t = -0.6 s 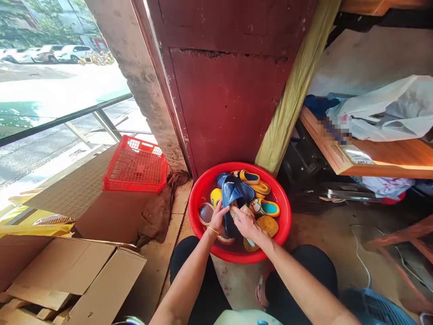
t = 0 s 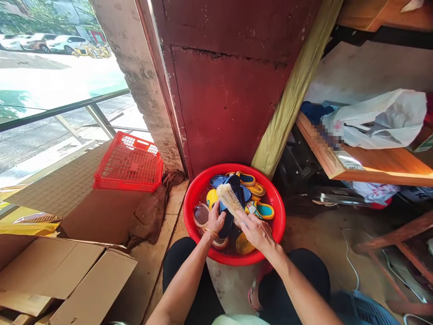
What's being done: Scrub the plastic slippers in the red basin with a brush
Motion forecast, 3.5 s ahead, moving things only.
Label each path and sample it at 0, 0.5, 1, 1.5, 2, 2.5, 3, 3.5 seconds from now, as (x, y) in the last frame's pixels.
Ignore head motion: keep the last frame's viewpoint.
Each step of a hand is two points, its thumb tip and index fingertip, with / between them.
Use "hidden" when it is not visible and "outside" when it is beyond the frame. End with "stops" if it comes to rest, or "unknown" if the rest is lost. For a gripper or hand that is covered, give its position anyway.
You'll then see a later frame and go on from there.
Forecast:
scrub brush with light blue handle: (234, 206) (247, 193) (272, 218) (265, 214) (265, 216) (262, 217) (256, 217) (255, 217)
dark blue plastic slipper: (229, 206) (225, 200) (213, 204) (213, 205) (213, 208) stops
plain yellow plastic slipper: (250, 239) (250, 239) (250, 239) (250, 239) (251, 237) (251, 235) (254, 224) hidden
left hand: (226, 212)/(223, 197) (221, 207)/(220, 194) (213, 207)/(201, 194) (217, 214)/(217, 208) (247, 241)/(246, 226) (245, 237)/(243, 231) (239, 221)/(239, 212) unknown
right hand: (244, 224)/(237, 211) (254, 213)/(249, 200) (267, 224)/(268, 217) (260, 221)/(261, 217) (259, 219)/(258, 215) (256, 221)/(257, 219) (251, 224)/(252, 222) (249, 226)/(250, 219)

